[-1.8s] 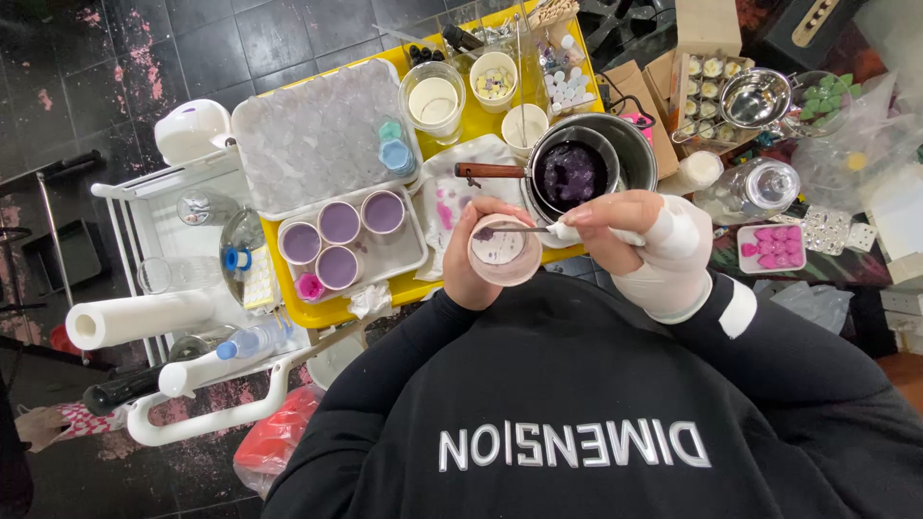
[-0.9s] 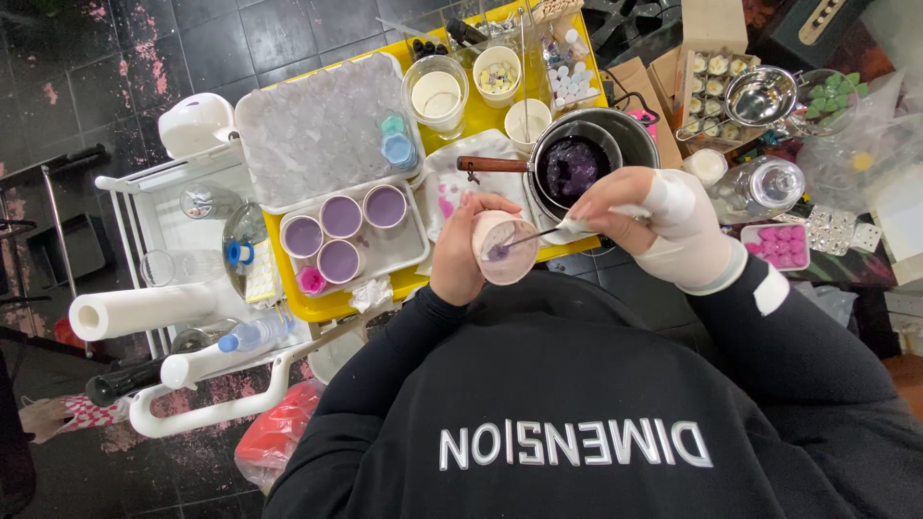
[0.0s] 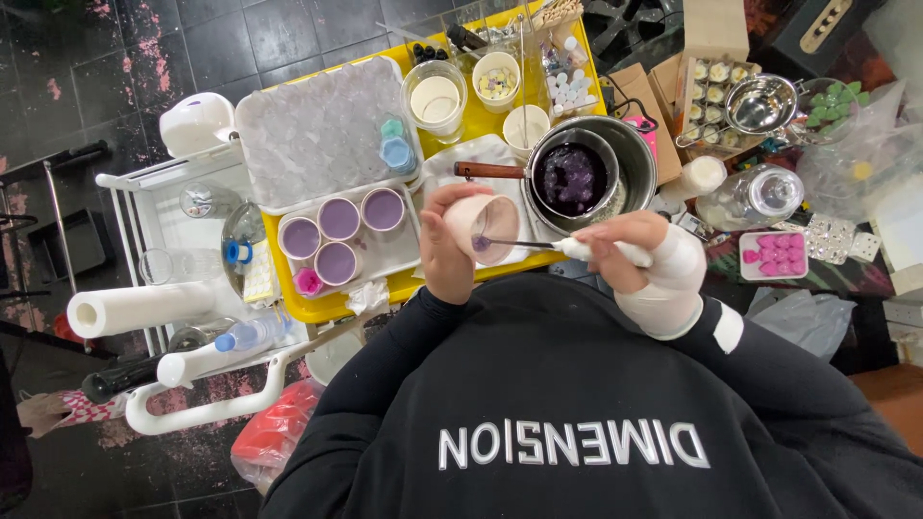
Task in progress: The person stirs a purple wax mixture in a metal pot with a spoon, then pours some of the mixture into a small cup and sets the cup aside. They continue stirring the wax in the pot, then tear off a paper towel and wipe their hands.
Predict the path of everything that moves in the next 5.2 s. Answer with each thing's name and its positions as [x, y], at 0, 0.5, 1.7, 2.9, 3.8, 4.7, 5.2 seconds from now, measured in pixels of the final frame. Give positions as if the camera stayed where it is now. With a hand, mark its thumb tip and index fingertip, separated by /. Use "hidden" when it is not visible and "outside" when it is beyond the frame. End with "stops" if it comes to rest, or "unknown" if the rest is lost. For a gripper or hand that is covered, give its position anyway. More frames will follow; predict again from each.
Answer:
metal spatula with white handle: [568, 248] [589, 245] [576, 230] [579, 245] [590, 237] [583, 225] [580, 225]
left hand: [421, 218]/[468, 193] [453, 239]/[463, 213] [449, 201]/[482, 197] [472, 208]/[490, 206] [474, 208]/[492, 203] [450, 228]/[467, 202] [443, 236]/[454, 205]
right hand: [596, 245]/[599, 236] [629, 241]/[629, 232] [598, 246]/[599, 248] [602, 241]/[600, 236] [619, 219]/[615, 209] [612, 231]/[608, 230] [622, 191]/[617, 173]

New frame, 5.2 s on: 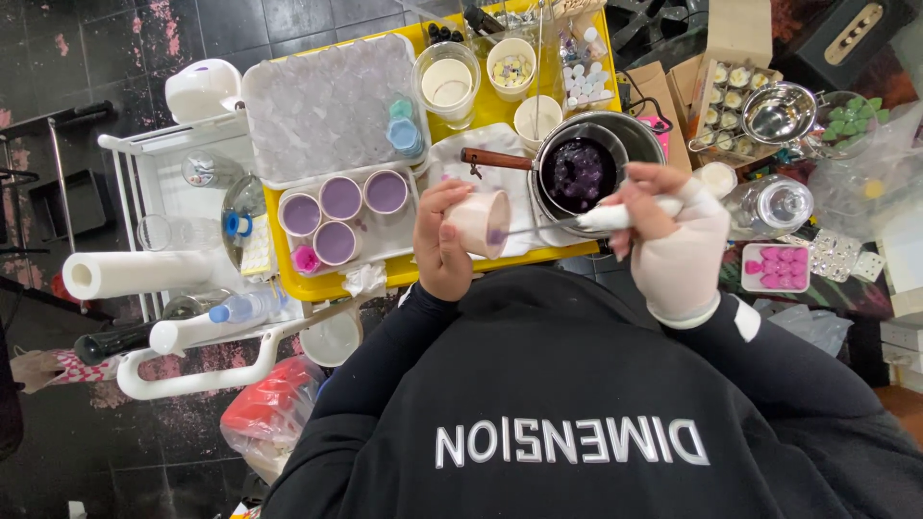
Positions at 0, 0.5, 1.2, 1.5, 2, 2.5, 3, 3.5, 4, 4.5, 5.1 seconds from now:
small pale pink cup: [480, 223] [344, 249] [372, 253] [374, 244] [370, 233] stops
metal spatula with white handle: [588, 221] [638, 186] [650, 172] [655, 168] [670, 162] [626, 170] [620, 181] [626, 172] [622, 163] [596, 168] [627, 174]
left hand: [448, 222]/[461, 192] [304, 273]/[326, 235] [399, 255]/[349, 251] [400, 252]/[341, 247] [404, 239]/[344, 234] [509, 190]/[501, 142] [501, 180]/[500, 159] [501, 180]/[497, 167] stops
right hand: [634, 189]/[631, 169] [697, 160]/[696, 152] [702, 147]/[706, 141] [710, 143]/[713, 137] [718, 148]/[735, 127] [631, 172]/[643, 165] [627, 188]/[627, 174] [638, 167]/[642, 157] [627, 166]/[630, 157] [604, 178]/[605, 163] [643, 163]/[646, 141]

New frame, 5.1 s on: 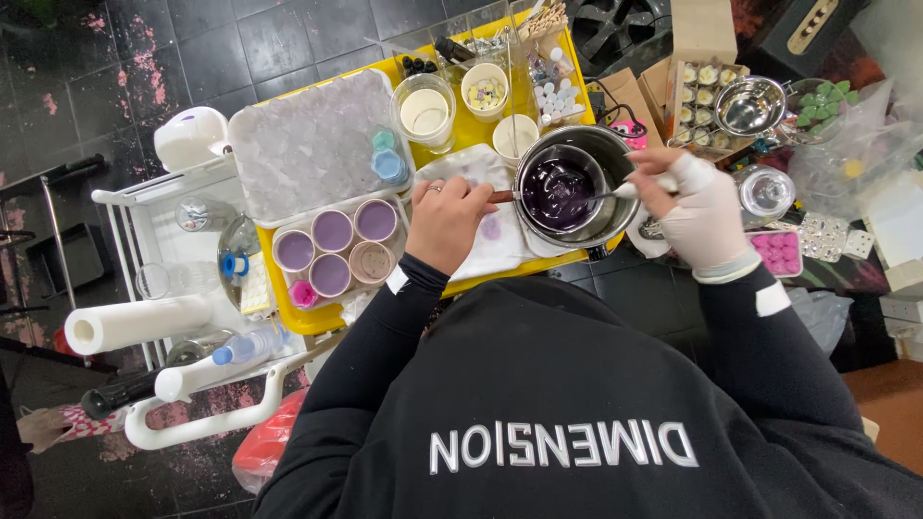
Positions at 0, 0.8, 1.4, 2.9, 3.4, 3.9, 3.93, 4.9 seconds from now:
metal spatula with white handle: [620, 192] [640, 190] [633, 200] [615, 187] [624, 199] [613, 195] stops
right hand: [635, 181]/[635, 158] [648, 201]/[665, 183] [655, 198]/[670, 192] [624, 189]/[632, 181] [652, 205]/[653, 192] [638, 199]/[636, 185] [638, 199]/[635, 184] [643, 194]/[645, 178]

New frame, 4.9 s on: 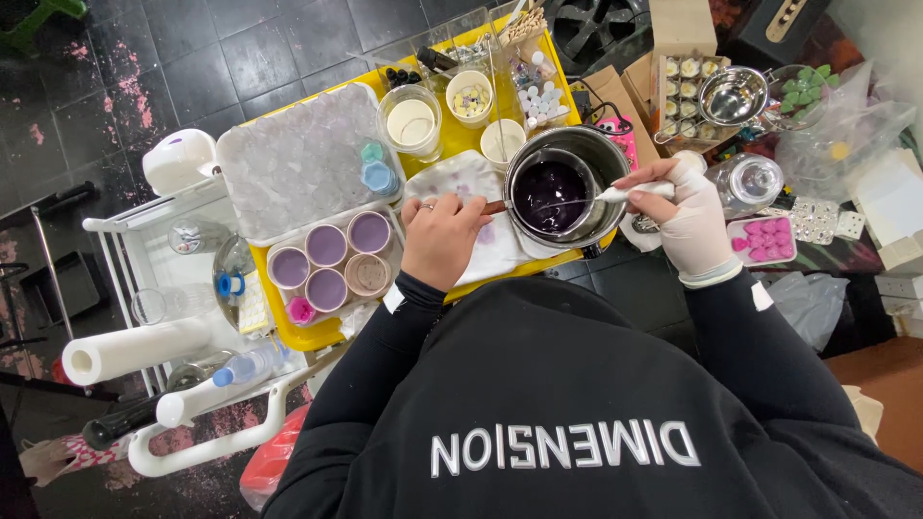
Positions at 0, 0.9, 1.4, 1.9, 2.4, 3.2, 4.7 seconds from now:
metal spatula with white handle: [606, 196] [611, 191] [588, 186] [581, 196] [592, 202] [581, 200] [565, 205]
left hand: [487, 217]/[481, 207] [487, 218]/[481, 210] [487, 219]/[481, 209] [488, 219]/[482, 207] [487, 218]/[482, 205] [485, 220]/[480, 210] [484, 227]/[470, 226]
right hand: [634, 193]/[634, 178] [638, 190]/[643, 175] [607, 194]/[606, 184] [601, 201]/[597, 191] [611, 194]/[608, 186] [596, 206]/[591, 194] [575, 225]/[577, 216]

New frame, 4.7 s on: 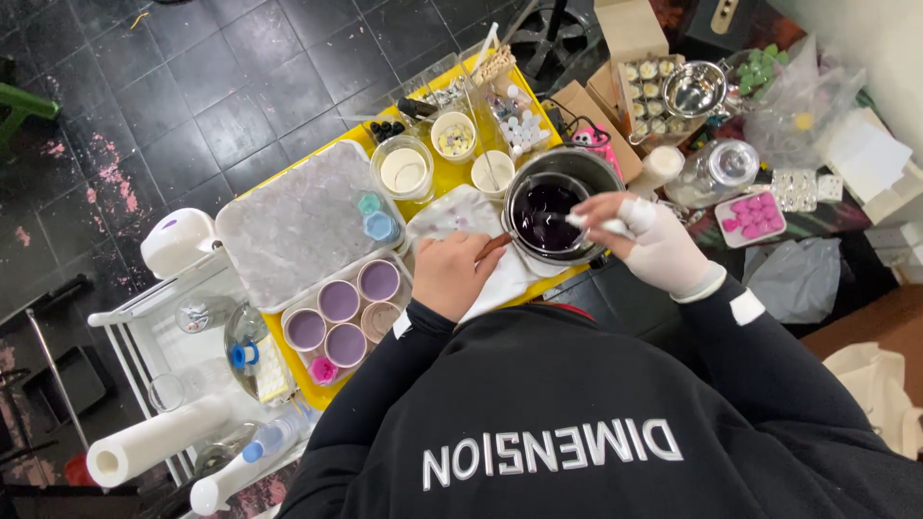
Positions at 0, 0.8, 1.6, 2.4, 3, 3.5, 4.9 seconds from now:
metal spatula with white handle: [575, 219] [612, 185] [621, 202] [614, 208] [613, 194] [605, 194] [606, 213]
right hand: [589, 236]/[589, 227] [621, 193]/[627, 184] [638, 205]/[636, 196] [626, 210]/[619, 202] [627, 203]/[623, 187] [623, 204]/[618, 192] [620, 220]/[613, 209]

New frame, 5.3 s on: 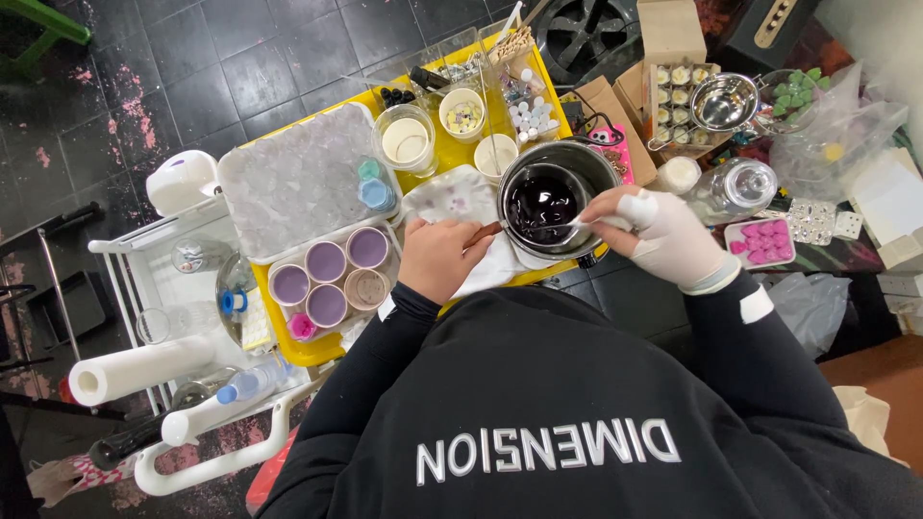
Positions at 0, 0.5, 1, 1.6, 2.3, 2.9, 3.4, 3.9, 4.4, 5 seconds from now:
right hand: [595, 233]/[589, 220] [581, 237]/[573, 230] [583, 231]/[582, 219] [585, 243]/[580, 231] [580, 232]/[581, 218] [594, 239]/[592, 225] [587, 244]/[583, 229] [589, 243]/[590, 231] [581, 247]/[576, 234] [569, 237]/[564, 224]

